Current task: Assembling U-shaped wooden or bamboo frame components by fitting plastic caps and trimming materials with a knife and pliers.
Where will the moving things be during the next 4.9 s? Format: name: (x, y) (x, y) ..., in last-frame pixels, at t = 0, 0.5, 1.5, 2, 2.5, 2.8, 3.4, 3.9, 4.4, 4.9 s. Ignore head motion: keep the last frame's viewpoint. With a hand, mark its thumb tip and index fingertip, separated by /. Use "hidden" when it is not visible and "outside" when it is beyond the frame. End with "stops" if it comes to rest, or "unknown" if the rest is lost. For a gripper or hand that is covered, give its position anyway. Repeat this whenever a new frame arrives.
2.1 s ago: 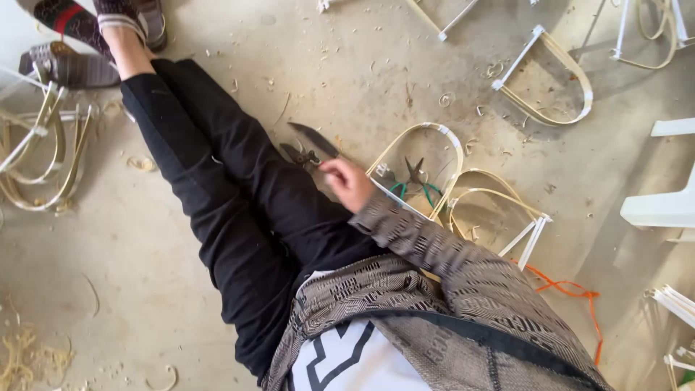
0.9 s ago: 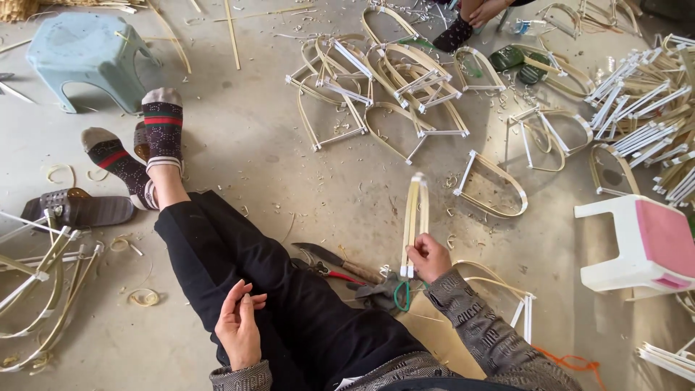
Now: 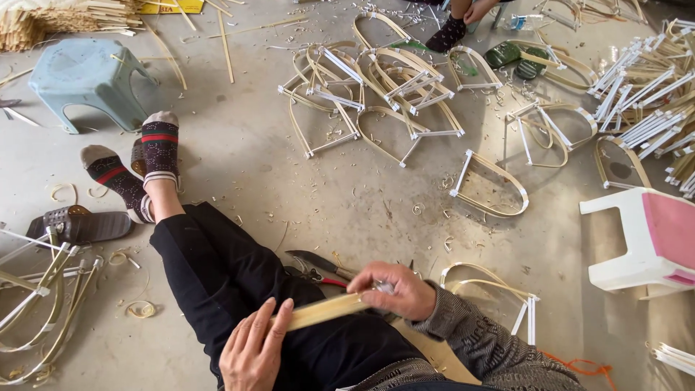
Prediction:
U-shaped bamboo frame with white crossbar: (324, 311) (204, 322) (306, 347) (237, 371) (232, 373) (243, 371) (267, 358) (250, 368) outside (278, 341)
U-shaped bamboo frame with white crossbar: (490, 186) (490, 186) (468, 198) (432, 183) (405, 217) (364, 228) (328, 250) (329, 244) stops
knife with wooden handle: (329, 267) (329, 267) (329, 267) (329, 267) (329, 267) (329, 267) (329, 267) (329, 267) (320, 251) (365, 342)
left hand: (277, 320)/(286, 299) (254, 351)/(260, 337) (312, 360)/(316, 347) (301, 360)/(307, 346) (300, 362)/(306, 348) (297, 363)/(303, 349) (294, 369)/(300, 354) outside/(258, 375) outside/(265, 381) outside/(260, 382)
right hand: (369, 296)/(356, 287) (449, 199)/(459, 191) (460, 217)/(460, 213) (477, 194)/(474, 189) (455, 240)/(451, 237) (407, 257)/(411, 250) (367, 265)/(357, 247) (328, 248)/(325, 243) (329, 250)/(329, 242) (332, 324)/(323, 309)

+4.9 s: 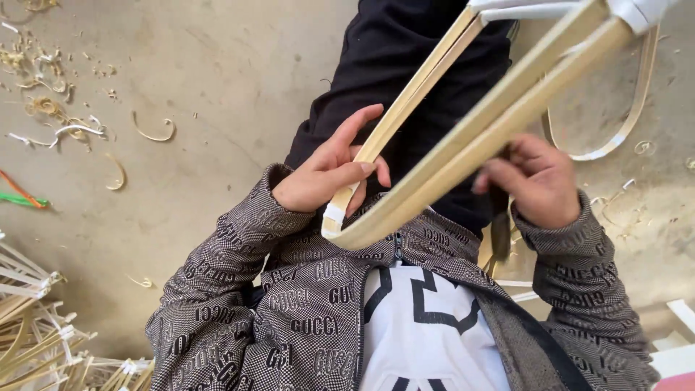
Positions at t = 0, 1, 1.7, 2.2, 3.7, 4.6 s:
U-shaped bamboo frame with white crossbar: (467, 114) (489, 139) (401, 218) (493, 241) (521, 254) (478, 247)
knife with wooden handle: (501, 217) (390, 184) (430, 195) (397, 209) (418, 220) (470, 192)
left hand: (369, 165)/(376, 107) (367, 172)/(385, 167) (316, 225)/(333, 214) (371, 198)/(392, 191) (387, 198)/(411, 198) (362, 206)/(388, 195)
right hand: (493, 160)/(496, 132) (386, 188)/(383, 151) (421, 174)/(413, 150) (395, 206)/(386, 171) (417, 215)/(412, 170) (473, 177)/(470, 137)

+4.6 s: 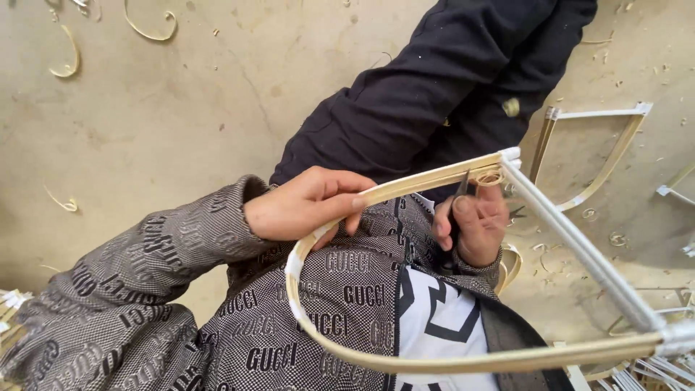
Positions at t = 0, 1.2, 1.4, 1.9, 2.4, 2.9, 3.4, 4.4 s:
U-shaped bamboo frame with white crossbar: (467, 266) (483, 265) (461, 277) (435, 283) (406, 291) (400, 292) (355, 300) (310, 107)
knife with wooden handle: (457, 212) (396, 220) (396, 223) (422, 226) (418, 223) (405, 221) (412, 232) (443, 180)
left hand: (361, 204)/(384, 198) (385, 199)/(405, 202) (366, 211)/(390, 209) (346, 216)/(367, 214) (322, 229)/(348, 224) (375, 205)/(397, 198) (344, 225)/(367, 214) (361, 154)/(379, 152)
right hand: (464, 199)/(467, 161) (396, 218)/(400, 175) (402, 220)/(400, 185) (423, 214)/(424, 178) (429, 209)/(425, 189) (408, 213)/(398, 221) (412, 212)/(403, 201) (416, 152)/(425, 108)

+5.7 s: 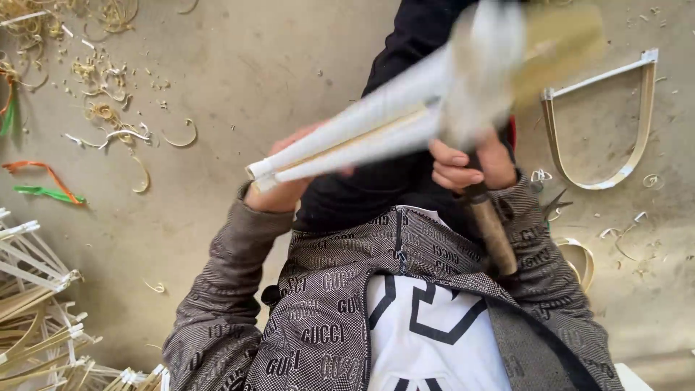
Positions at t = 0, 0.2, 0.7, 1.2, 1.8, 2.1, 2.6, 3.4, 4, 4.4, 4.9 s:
U-shaped bamboo frame with white crossbar: (429, 109) (412, 177) (425, 160) (471, 176) (493, 218) (460, 215) (519, 258) (527, 266) (509, 267) (477, 273) (486, 270)
knife with wooden handle: (478, 201) (494, 187) (455, 226) (389, 205) (378, 226) (433, 199) (392, 231) (397, 240) (389, 241) (437, 225) (393, 236)
left hand: (317, 145)/(338, 133) (304, 154)/(340, 163) (351, 157)/(371, 147) (362, 149)/(383, 148) (361, 170)/(383, 171) (346, 173)/(365, 178) (375, 172)/(393, 174) (381, 176)/(401, 183) (369, 184)/(392, 192) (338, 199)/(356, 201) (340, 207)/(360, 210)
right hand: (477, 111)/(447, 138) (480, 120)/(443, 113) (431, 193)/(420, 184) (389, 209)/(386, 182) (380, 227)/(376, 178) (429, 185)/(426, 156) (391, 226)/(395, 176) (394, 230)/(402, 175) (392, 234)/(397, 183) (432, 208)/(432, 211) (395, 228)/(385, 209)

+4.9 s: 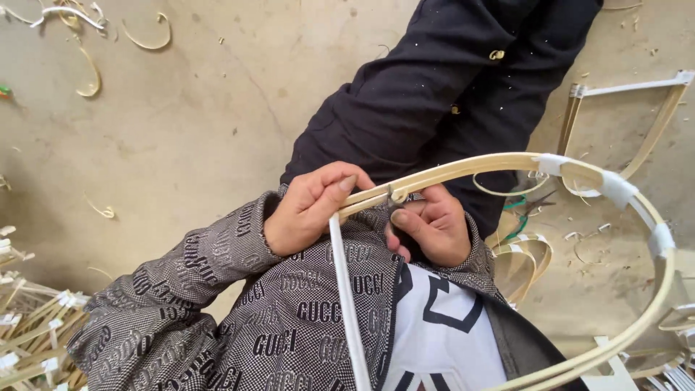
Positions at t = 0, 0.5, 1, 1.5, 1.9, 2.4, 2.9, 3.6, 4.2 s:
U-shaped bamboo frame with white crossbar: (500, 277) (447, 282) (439, 278) (437, 277) (403, 280) (400, 286) (395, 278) (332, 149) (376, 210)
knife with wooden handle: (397, 223) (403, 220) (407, 216) (407, 219) (421, 209) (417, 216) (416, 208) (413, 190) (398, 180)
left hand: (349, 186)/(369, 190) (313, 201)/(334, 206) (309, 206)/(329, 208) (371, 205)/(404, 190) (345, 216)/(372, 199) (341, 226)/(369, 209) (339, 219)/(363, 206) (338, 169)/(352, 150) (383, 149)/(395, 134)
right hand: (402, 215)/(393, 191) (407, 211)/(397, 188) (413, 207)/(407, 180) (411, 209)/(415, 174) (420, 199)/(416, 175) (419, 207)/(410, 184) (418, 193)/(406, 174) (405, 176)/(412, 124) (396, 170)/(394, 127)

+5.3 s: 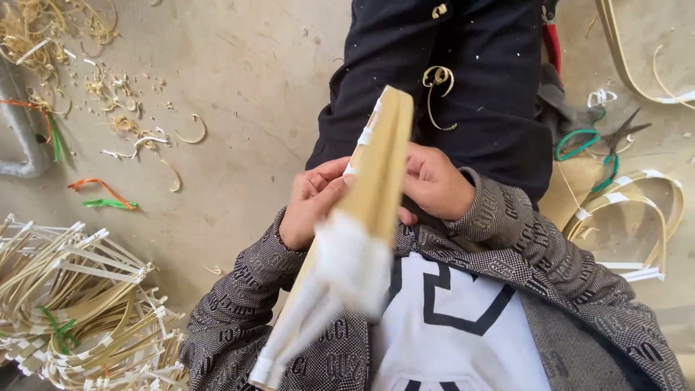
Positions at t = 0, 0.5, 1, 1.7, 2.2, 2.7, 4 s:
U-shaped bamboo frame with white crossbar: (347, 223) (419, 197) (415, 203) (391, 185) (425, 185) (409, 188) (443, 170)
knife with wooden handle: (413, 206) (411, 188) (396, 188) (382, 165) (396, 188) (391, 167) (422, 186)
left hand: (353, 175)/(367, 157) (361, 171)/(381, 157) (362, 164)/(379, 155) (360, 172)/(376, 164) (359, 164)/(376, 160) (359, 172)/(376, 167) (357, 164)/(375, 155)
right hand: (386, 177)/(366, 156) (393, 164)/(377, 145) (388, 178)/(374, 149) (396, 170)/(379, 149) (387, 175)/(370, 151) (388, 174)/(371, 154) (404, 165)/(395, 120)

